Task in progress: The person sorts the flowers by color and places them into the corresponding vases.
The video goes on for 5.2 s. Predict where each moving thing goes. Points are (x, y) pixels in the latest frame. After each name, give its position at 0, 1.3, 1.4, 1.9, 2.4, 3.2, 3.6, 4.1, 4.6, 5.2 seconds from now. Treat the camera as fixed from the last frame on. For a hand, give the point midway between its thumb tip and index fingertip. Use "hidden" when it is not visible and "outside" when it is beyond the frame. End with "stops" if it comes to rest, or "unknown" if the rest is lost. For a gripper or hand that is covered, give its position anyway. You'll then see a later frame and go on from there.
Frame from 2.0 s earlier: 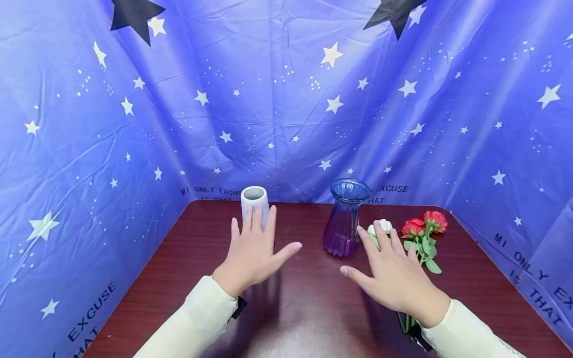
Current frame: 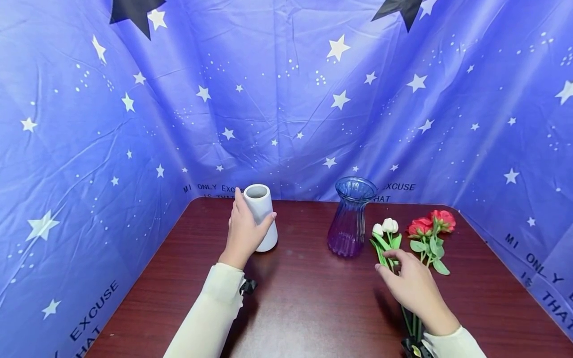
white tulip with green leaves: (394, 247) (394, 247) (394, 247) (394, 247) (394, 247) (396, 257) (398, 255) (401, 251) (405, 246) (408, 240)
right hand: (387, 260) (403, 265) (402, 266) (403, 271) (402, 273) (410, 276) (414, 274) (414, 266) (417, 262) (416, 255)

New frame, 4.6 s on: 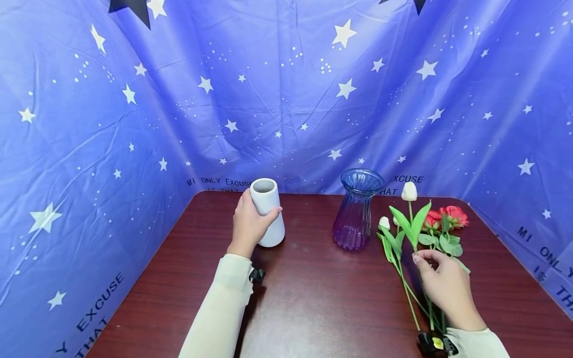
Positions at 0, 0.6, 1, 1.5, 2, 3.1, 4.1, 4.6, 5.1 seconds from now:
white tulip with green leaves: (414, 241) (416, 233) (414, 229) (413, 223) (406, 218) (389, 200) (373, 194) (367, 188) (367, 182)
right hand: (425, 257) (424, 249) (422, 243) (420, 237) (414, 233) (394, 217) (378, 209) (372, 204) (371, 198)

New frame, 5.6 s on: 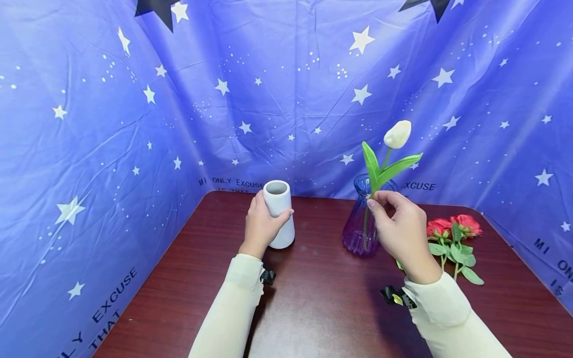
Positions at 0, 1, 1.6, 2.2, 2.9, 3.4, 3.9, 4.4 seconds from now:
white tulip with green leaves: (375, 184) (361, 174) (355, 168) (348, 163) (339, 154) (332, 151) (328, 146) (324, 144)
right hand: (378, 199) (364, 190) (359, 185) (350, 179) (339, 171) (333, 167) (327, 164) (323, 159)

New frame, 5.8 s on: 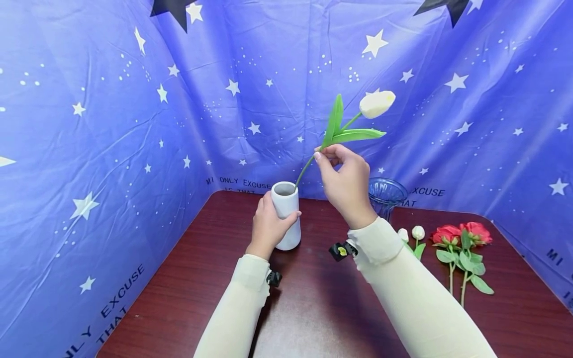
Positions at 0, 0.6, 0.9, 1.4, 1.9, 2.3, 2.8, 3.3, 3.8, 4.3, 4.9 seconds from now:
white tulip with green leaves: (330, 139) (325, 143) (318, 148) (310, 157) (304, 163) (299, 168) (300, 178) (299, 178) (297, 179) (294, 179) (282, 188)
right hand: (323, 152) (318, 155) (314, 161) (308, 170) (305, 176) (302, 183) (300, 189) (299, 191) (299, 193) (300, 187) (303, 187)

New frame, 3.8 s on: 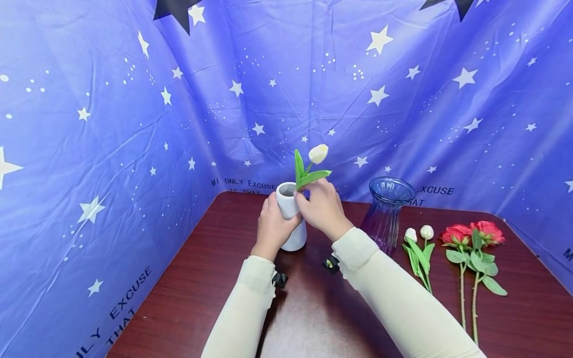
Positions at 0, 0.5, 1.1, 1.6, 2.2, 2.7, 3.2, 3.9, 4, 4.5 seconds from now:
white tulip with green leaves: (302, 179) (298, 180) (287, 188) stops
right hand: (304, 194) (305, 188) (307, 188) (306, 185) (310, 189) (318, 199) (329, 211) (364, 216) (369, 216) (381, 216)

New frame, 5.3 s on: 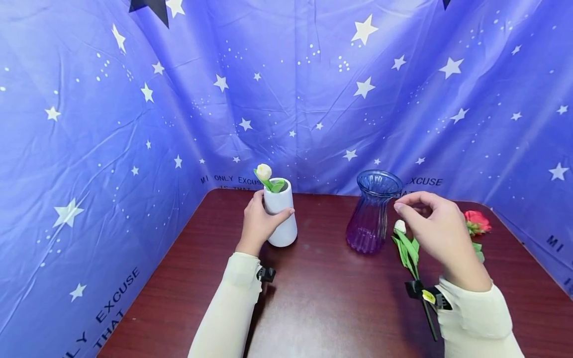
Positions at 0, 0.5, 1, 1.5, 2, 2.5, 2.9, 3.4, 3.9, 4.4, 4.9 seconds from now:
right hand: (405, 204) (420, 205) (417, 208) (415, 223) (415, 227) (420, 234) (419, 242) (417, 250) (415, 252) (412, 256) (413, 259)

